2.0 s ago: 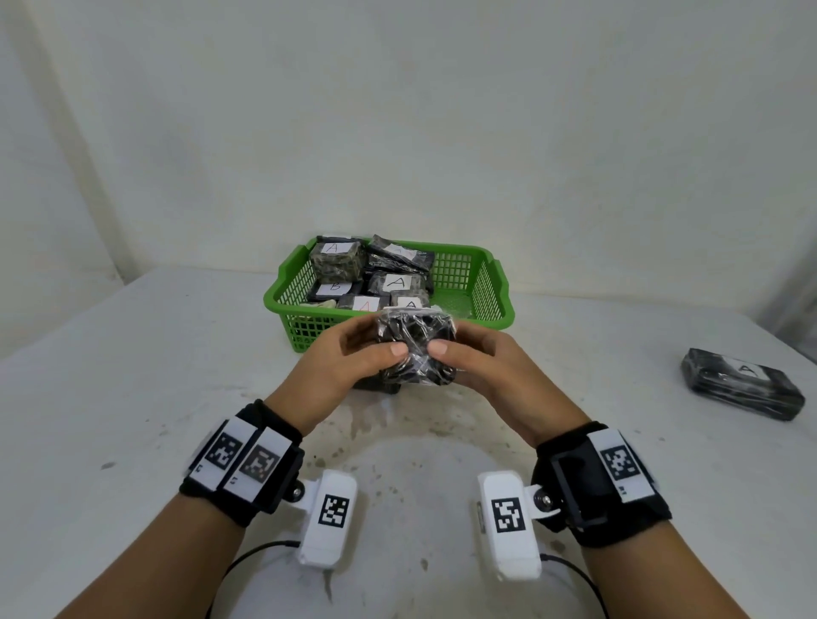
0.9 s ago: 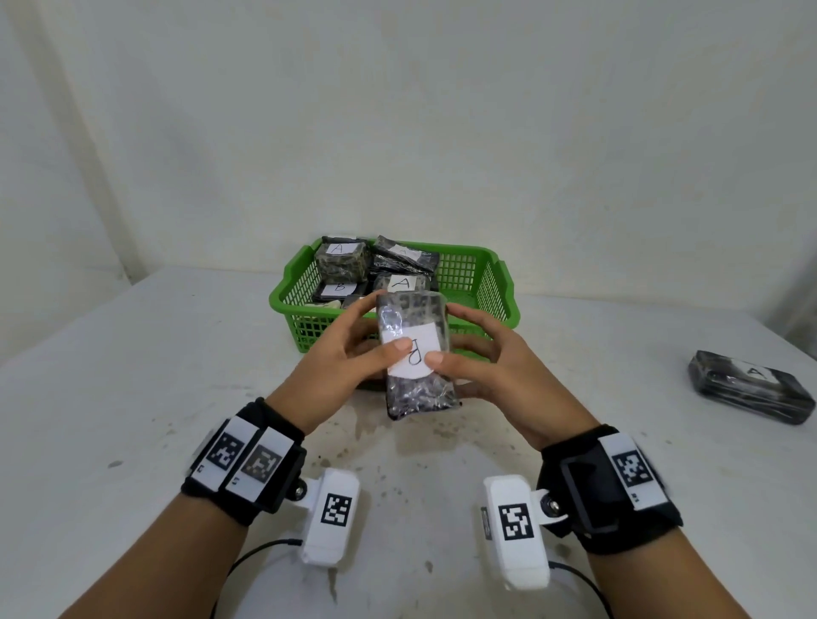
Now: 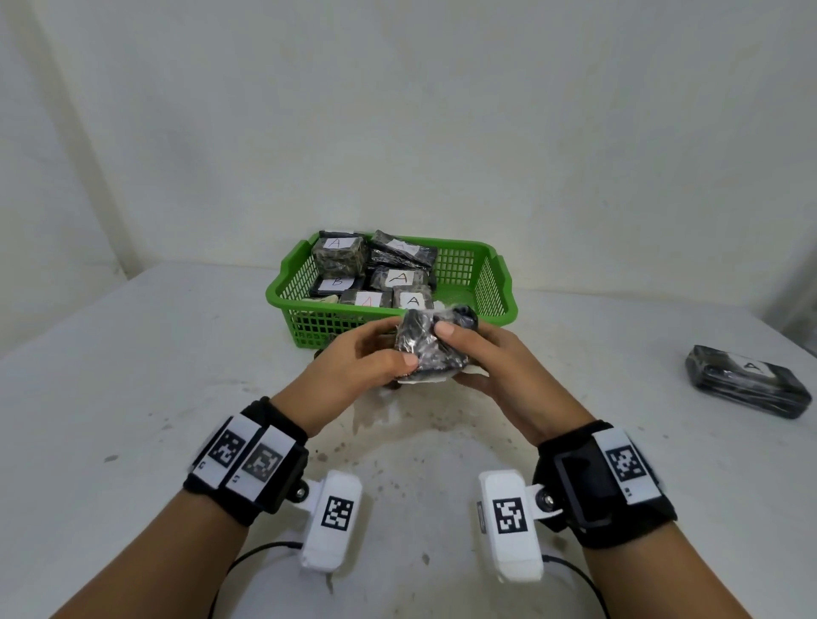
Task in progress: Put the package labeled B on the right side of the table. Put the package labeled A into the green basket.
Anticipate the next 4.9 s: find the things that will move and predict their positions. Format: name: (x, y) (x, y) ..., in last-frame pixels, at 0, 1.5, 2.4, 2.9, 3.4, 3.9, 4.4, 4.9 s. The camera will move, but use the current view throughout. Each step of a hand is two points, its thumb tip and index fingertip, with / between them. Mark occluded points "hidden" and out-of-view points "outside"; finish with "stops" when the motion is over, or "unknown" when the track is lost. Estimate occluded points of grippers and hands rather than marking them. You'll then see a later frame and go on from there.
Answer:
black wrapped package labeled B: (433, 342) (415, 330) (673, 351) (689, 376) (701, 377) (691, 376) (681, 374) (681, 374)
black wrapped package with cream label A: (389, 385) (389, 385) (389, 385) (389, 385) (389, 385) (389, 385) (389, 385) (355, 359)
left hand: (414, 357)/(413, 323) (393, 330)/(396, 322) (654, 329)/(624, 337) (702, 355)/(672, 366) (688, 352)/(664, 353) (591, 344)/(568, 294) (370, 376)/(369, 315) (339, 390)/(336, 356)
right hand: (435, 332)/(424, 324) (446, 328)/(459, 327) (678, 341)/(664, 351) (683, 356)/(696, 376) (709, 352)/(727, 376) (598, 330)/(638, 281) (383, 370)/(413, 302) (375, 388)/(389, 340)

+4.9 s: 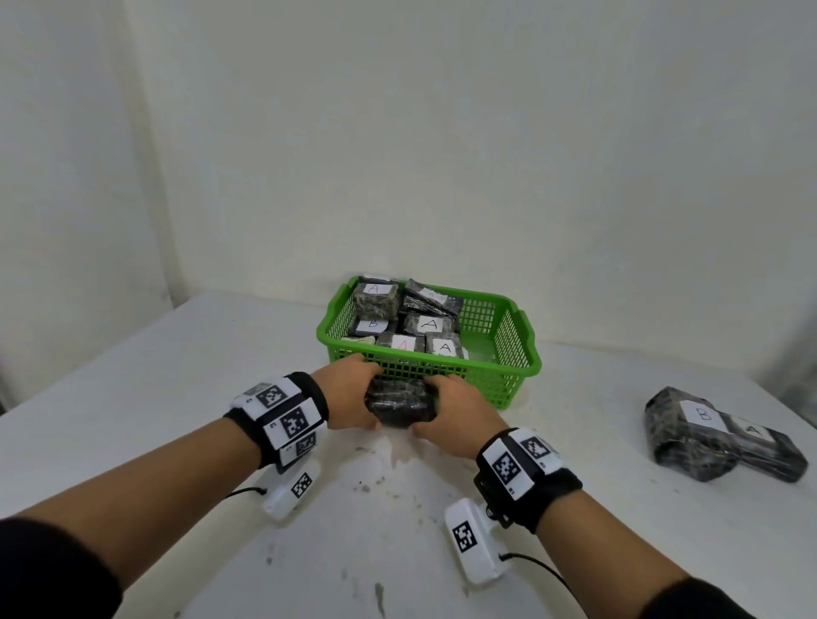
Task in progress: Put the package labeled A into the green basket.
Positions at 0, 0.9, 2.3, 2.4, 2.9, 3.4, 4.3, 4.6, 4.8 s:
black wrapped package with cream label A: (401, 400) (453, 369) (454, 366) (453, 367) (466, 394) (467, 389) (464, 388) stops
left hand: (380, 427)/(376, 394) (437, 376)/(437, 360) (436, 394)/(430, 346) (437, 399)/(432, 345) (450, 393)/(449, 363) (446, 397)/(447, 360) (442, 387)/(446, 373) (447, 387)/(444, 363) (442, 393)/(445, 362)
right hand: (413, 427)/(424, 383) (458, 366)/(460, 354) (468, 384)/(481, 348) (480, 369)/(470, 364) (482, 378)/(482, 363) (480, 381)/(483, 360) (477, 385)/(477, 370) (474, 395)/(478, 365) (477, 391)/(481, 359)

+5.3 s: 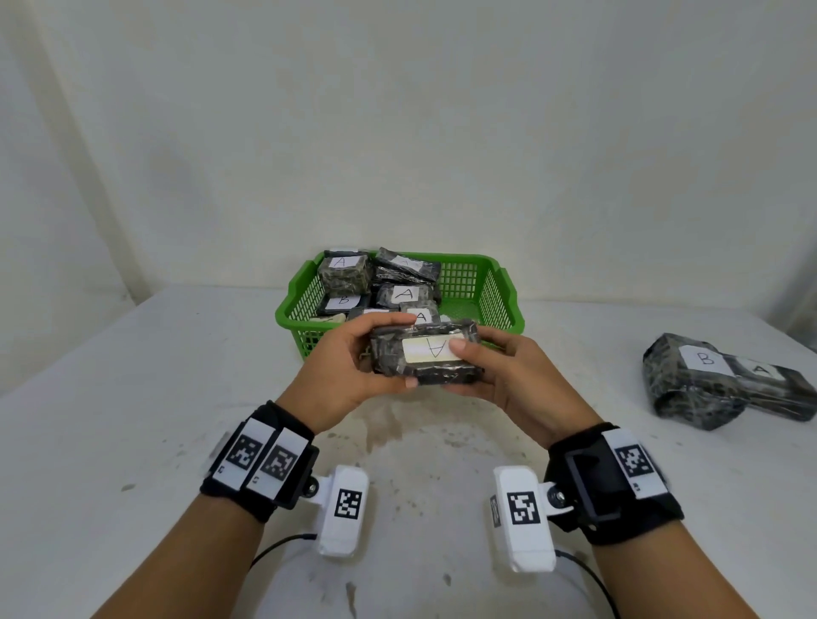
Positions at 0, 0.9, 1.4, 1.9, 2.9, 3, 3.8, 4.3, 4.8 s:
left hand: (415, 387)/(411, 320) (410, 379)/(417, 334) (412, 376)/(404, 329) (419, 362)/(413, 329) (425, 403)/(406, 309) (430, 409)/(415, 307) (431, 377)/(411, 310) (426, 382)/(397, 302) (430, 381)/(403, 306)
right hand: (451, 348)/(446, 330) (455, 350)/(460, 312) (454, 329)/(431, 334) (440, 358)/(425, 335) (437, 345)/(425, 341) (441, 351)/(430, 347) (436, 367)/(440, 317) (441, 382)/(443, 310) (433, 376)/(432, 323)

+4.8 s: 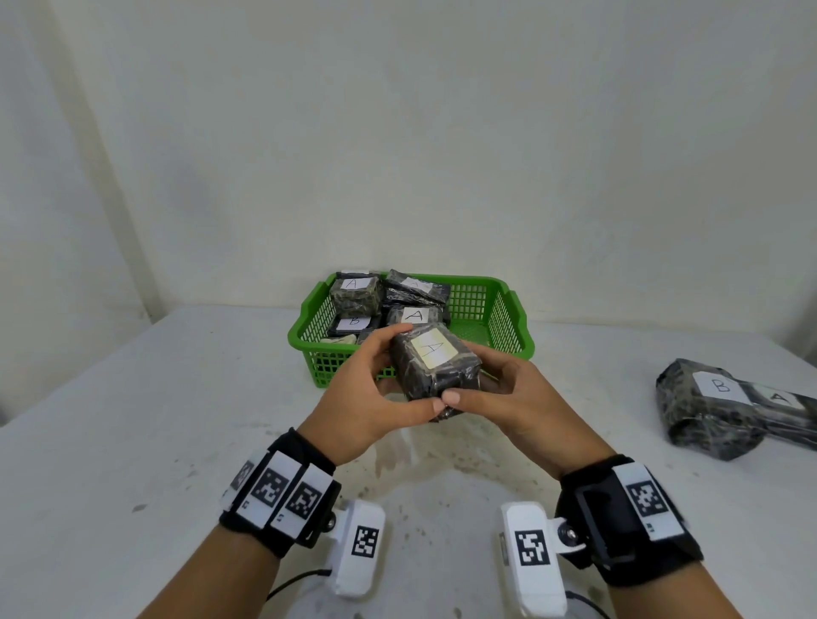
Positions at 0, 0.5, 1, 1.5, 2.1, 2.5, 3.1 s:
black wrapped package with cream label A: (435, 365) (432, 360) (402, 318) (370, 309) (357, 311) stops
left hand: (441, 405)/(414, 329) (419, 342)/(406, 314) (358, 296)/(359, 291) (321, 309)/(319, 318) (313, 301)/(324, 319) (309, 302)/(312, 312) (309, 302)/(316, 319)
right hand: (444, 400)/(443, 347) (455, 367)/(445, 368) (418, 309)/(421, 314) (384, 300)/(394, 299) (370, 307)/(381, 313) (365, 305)/(378, 312) (370, 299)/(390, 302)

